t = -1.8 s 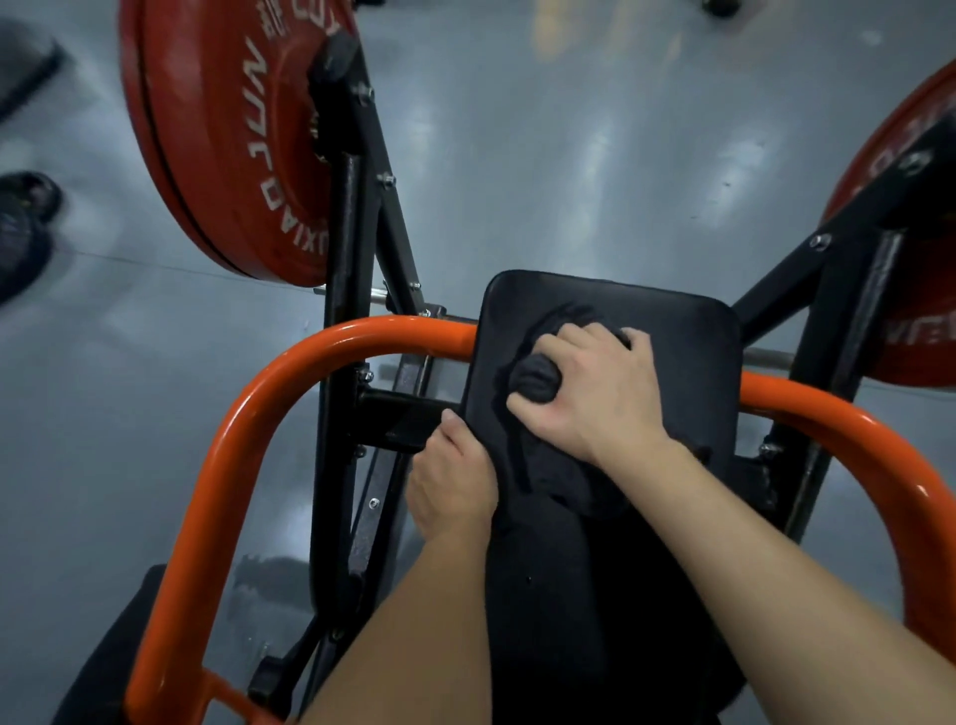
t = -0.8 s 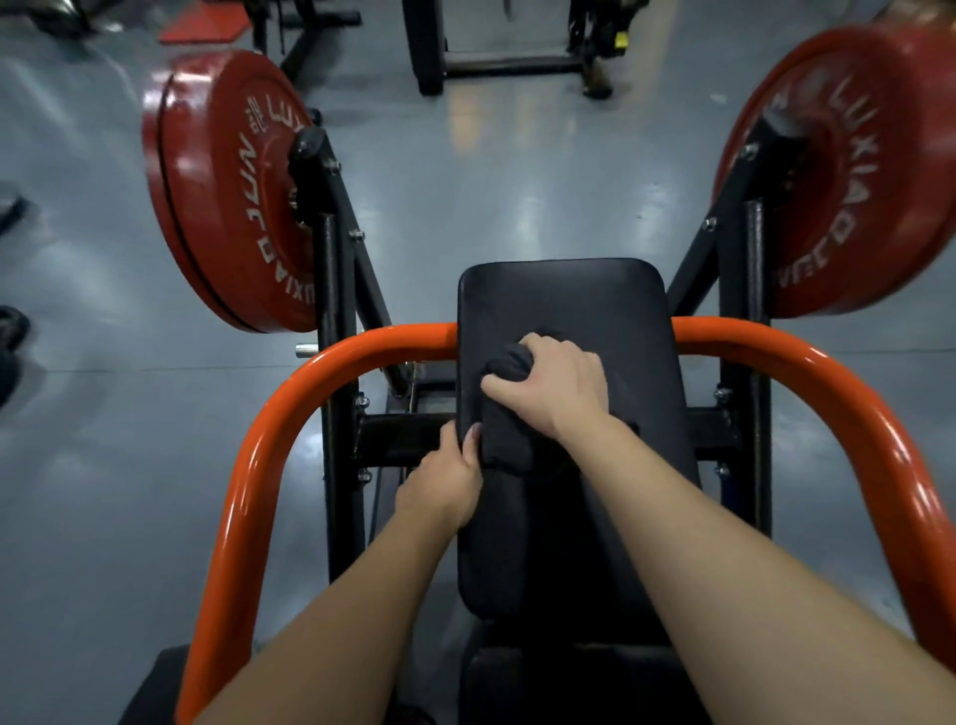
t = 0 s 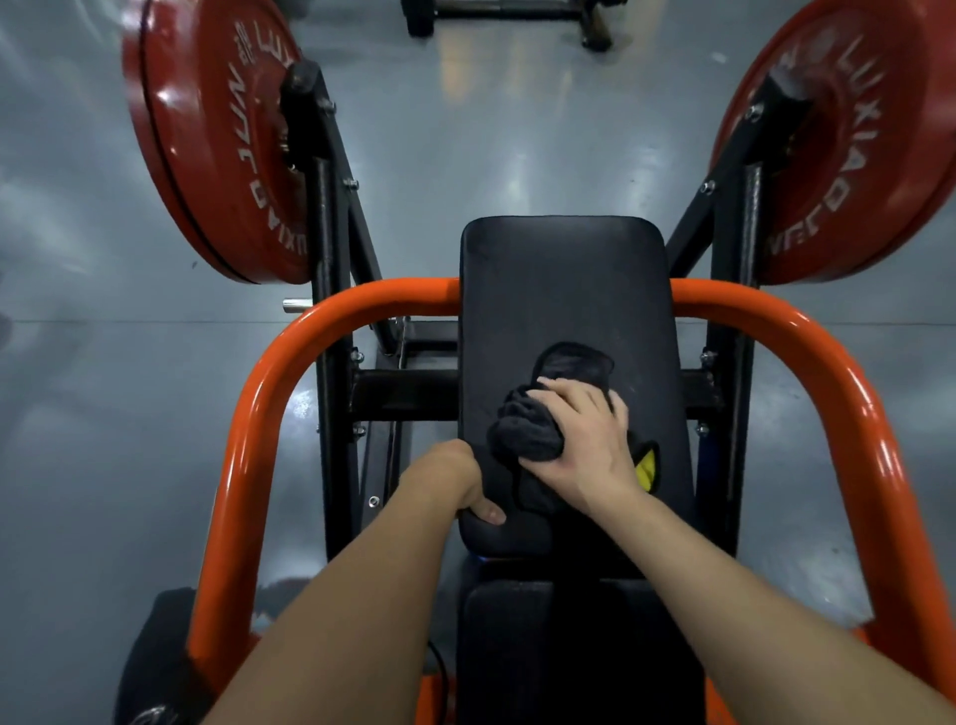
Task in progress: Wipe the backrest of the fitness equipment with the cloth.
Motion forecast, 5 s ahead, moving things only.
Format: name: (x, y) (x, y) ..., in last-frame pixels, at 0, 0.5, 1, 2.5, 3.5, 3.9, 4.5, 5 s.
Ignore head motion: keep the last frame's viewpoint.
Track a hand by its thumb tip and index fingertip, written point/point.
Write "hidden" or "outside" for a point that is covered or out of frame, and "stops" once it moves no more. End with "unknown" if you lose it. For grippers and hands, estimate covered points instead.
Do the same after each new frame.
dark gray and yellow cloth: (553, 419) (547, 359) (505, 435) (576, 526) (627, 266) (463, 239) (567, 206) (448, 247)
left hand: (505, 527)/(464, 490) (503, 517)/(467, 490) (500, 510)/(472, 481) (484, 346)/(456, 337) (474, 227)/(460, 255) (476, 236)/(461, 256) (470, 226)/(465, 252) (473, 257)/(453, 268)
right hand: (520, 452)/(528, 398) (504, 360)/(538, 328) (484, 463)/(487, 408) (539, 549)/(562, 502) (601, 259)/(630, 238) (417, 219)/(428, 235) (526, 177)/(533, 206) (395, 227)/(414, 235)

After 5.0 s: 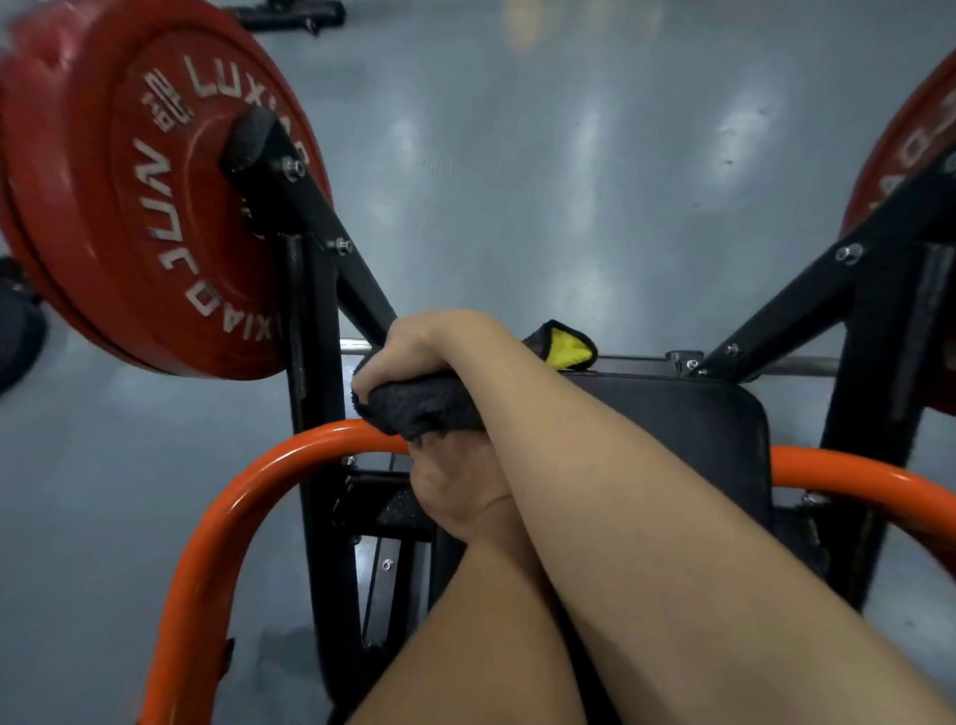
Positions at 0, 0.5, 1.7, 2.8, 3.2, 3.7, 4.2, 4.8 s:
dark gray and yellow cloth: (430, 401) (659, 364) (633, 378) (627, 380) (610, 380) (745, 466) (773, 652) (770, 454)
left hand: (467, 413)/(444, 412) (463, 380)/(455, 397) (466, 381)/(463, 396) (464, 380)/(455, 397) (460, 378)/(448, 397) (479, 375)/(457, 377) (748, 465)/(739, 397) (698, 448)/(682, 365)
right hand: (349, 388)/(385, 381) (601, 315)/(611, 343) (576, 334)/(604, 355) (583, 350)/(618, 353) (559, 318)/(588, 327) (780, 421)/(799, 413) (807, 646)/(805, 601) (780, 388)/(807, 389)

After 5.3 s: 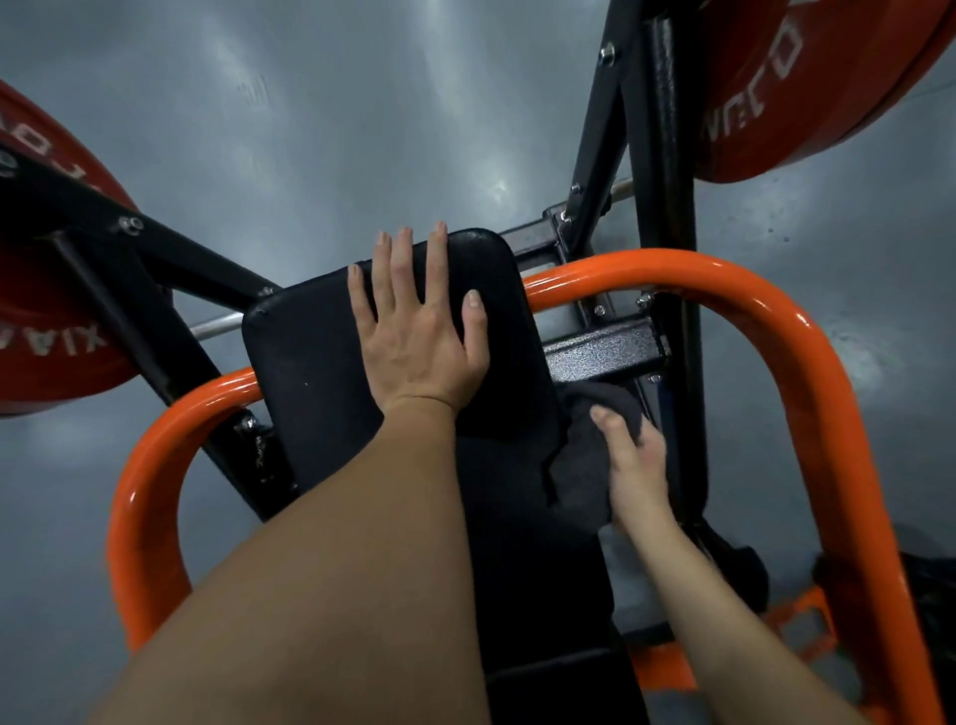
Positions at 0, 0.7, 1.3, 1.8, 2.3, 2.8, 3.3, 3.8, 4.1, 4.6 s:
dark gray and yellow cloth: (586, 451) (582, 468) (538, 318) (601, 532) (603, 557) (559, 406) (580, 429) (523, 282) (580, 443) (609, 534)
right hand: (591, 412)/(585, 408) (581, 426)/(582, 425) (545, 258)/(544, 273) (601, 472)/(602, 477) (616, 512)/(610, 504) (568, 357)/(572, 361) (586, 386)/(576, 377) (529, 211)/(523, 225) (594, 400)/(581, 393) (617, 488)/(618, 503)

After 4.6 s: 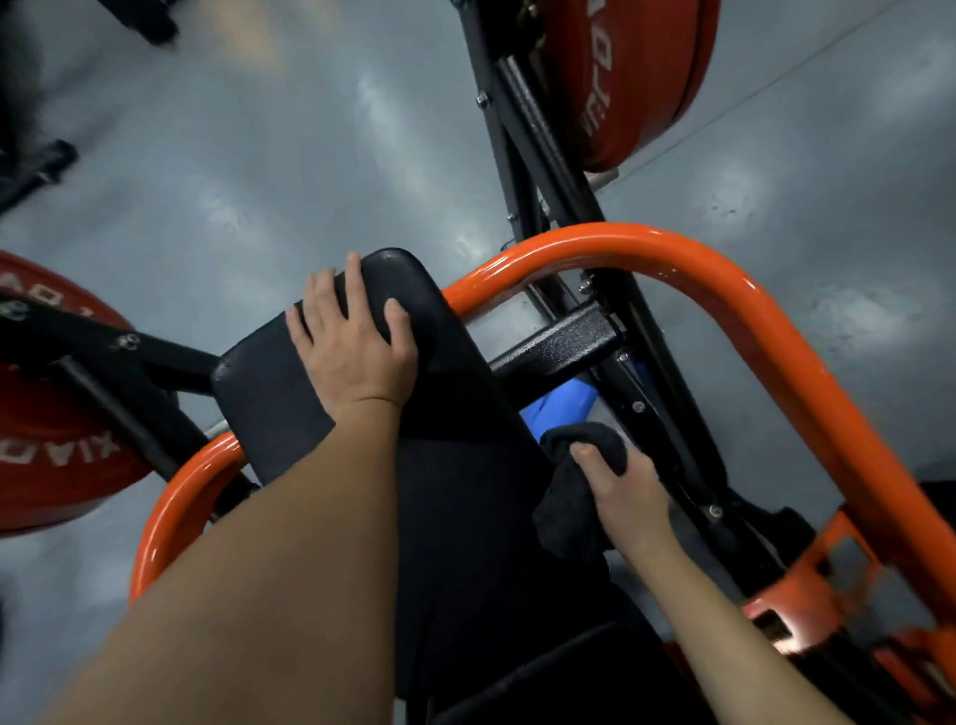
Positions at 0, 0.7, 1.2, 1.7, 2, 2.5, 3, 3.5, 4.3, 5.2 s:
dark gray and yellow cloth: (574, 490) (406, 351) (280, 402) (332, 271) (369, 248) (221, 348) (238, 407) (173, 418) (222, 476) (328, 611)
left hand: (384, 303)/(345, 261) (325, 270)/(357, 266) (326, 418)/(211, 374) (347, 249)/(343, 224) (389, 254)/(384, 205) (222, 345)/(169, 305) (254, 410)/(183, 391) (195, 413)/(151, 403) (229, 474)/(200, 456) (322, 581)/(297, 564)
right hand: (570, 444)/(575, 458) (367, 240)/(454, 274) (331, 337)/(348, 277) (348, 354)/(373, 289) (345, 359)/(386, 301) (339, 360)/(356, 281) (314, 373)/(265, 306) (229, 406)/(250, 324) (241, 399)/(251, 324) (245, 397)/(252, 323)

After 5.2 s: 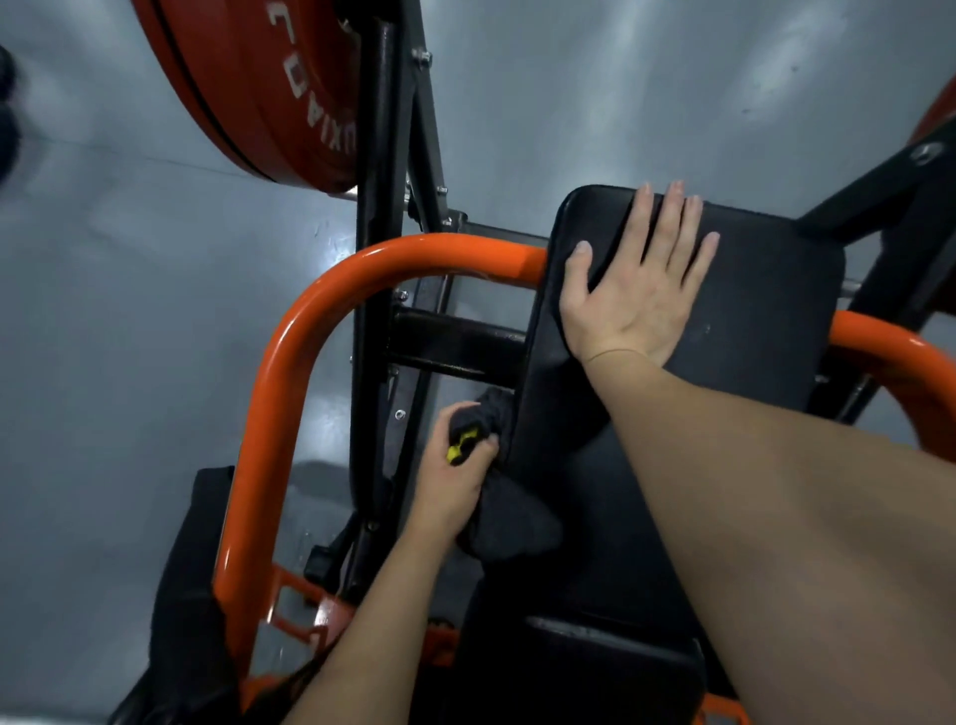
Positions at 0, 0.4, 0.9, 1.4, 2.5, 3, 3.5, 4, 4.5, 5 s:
dark gray and yellow cloth: (490, 471) (597, 190) (491, 519) (491, 470) (476, 527) (525, 281) (486, 454) outside hidden hidden
left hand: (495, 442)/(489, 412) (627, 163)/(588, 142) (482, 465)/(475, 456) (488, 422)/(484, 418) (481, 478)/(474, 475) (533, 243)/(520, 244) (486, 412)/(483, 412) (517, 719)/(481, 611) unknown
right hand: (592, 246)/(663, 189) (595, 244)/(661, 187) (591, 243)/(663, 184) (591, 245)/(661, 185) (590, 246)/(660, 187) (585, 250)/(657, 190) (577, 249)/(650, 187) outside unknown

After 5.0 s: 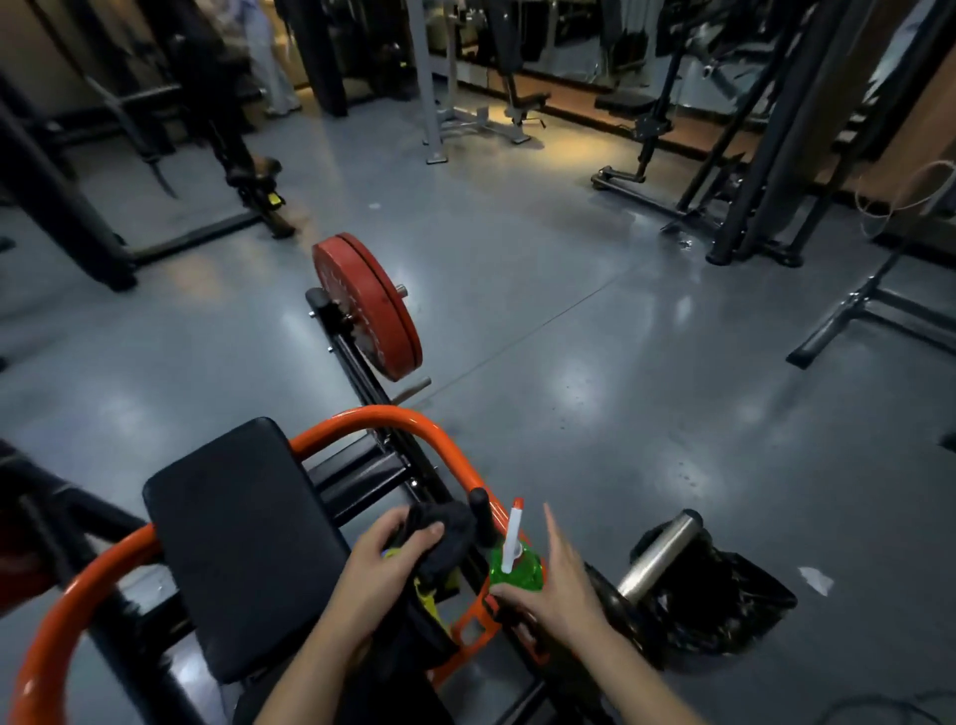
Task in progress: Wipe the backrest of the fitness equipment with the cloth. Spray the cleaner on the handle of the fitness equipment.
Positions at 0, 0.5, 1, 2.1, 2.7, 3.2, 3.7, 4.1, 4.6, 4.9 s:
dark gray and yellow cloth: (433, 565) (405, 557) (370, 608) (365, 677) (358, 653) outside (350, 715) (344, 637) (394, 630) (454, 608)
green spray bottle with white nozzle: (515, 565) (507, 571) (517, 711) outside outside (379, 639) (344, 597) (353, 546) (373, 547) (360, 532)
left hand: (440, 529)/(442, 531) (406, 530)/(408, 535) (368, 583)/(380, 577) (378, 639)/(379, 648) (358, 628)/(358, 632) (353, 672)/(371, 613) (335, 632)/(367, 591) (346, 557)/(348, 530) (367, 551)/(369, 532) (360, 528)/(356, 513)
right hand: (488, 592)/(545, 504) (490, 547)/(509, 517) (507, 619)/(492, 631) outside (517, 693)/(527, 660) (344, 591)/(329, 578) (284, 597)/(285, 562) (307, 666)/(364, 555) (424, 590)/(427, 588) (510, 585)/(487, 566)

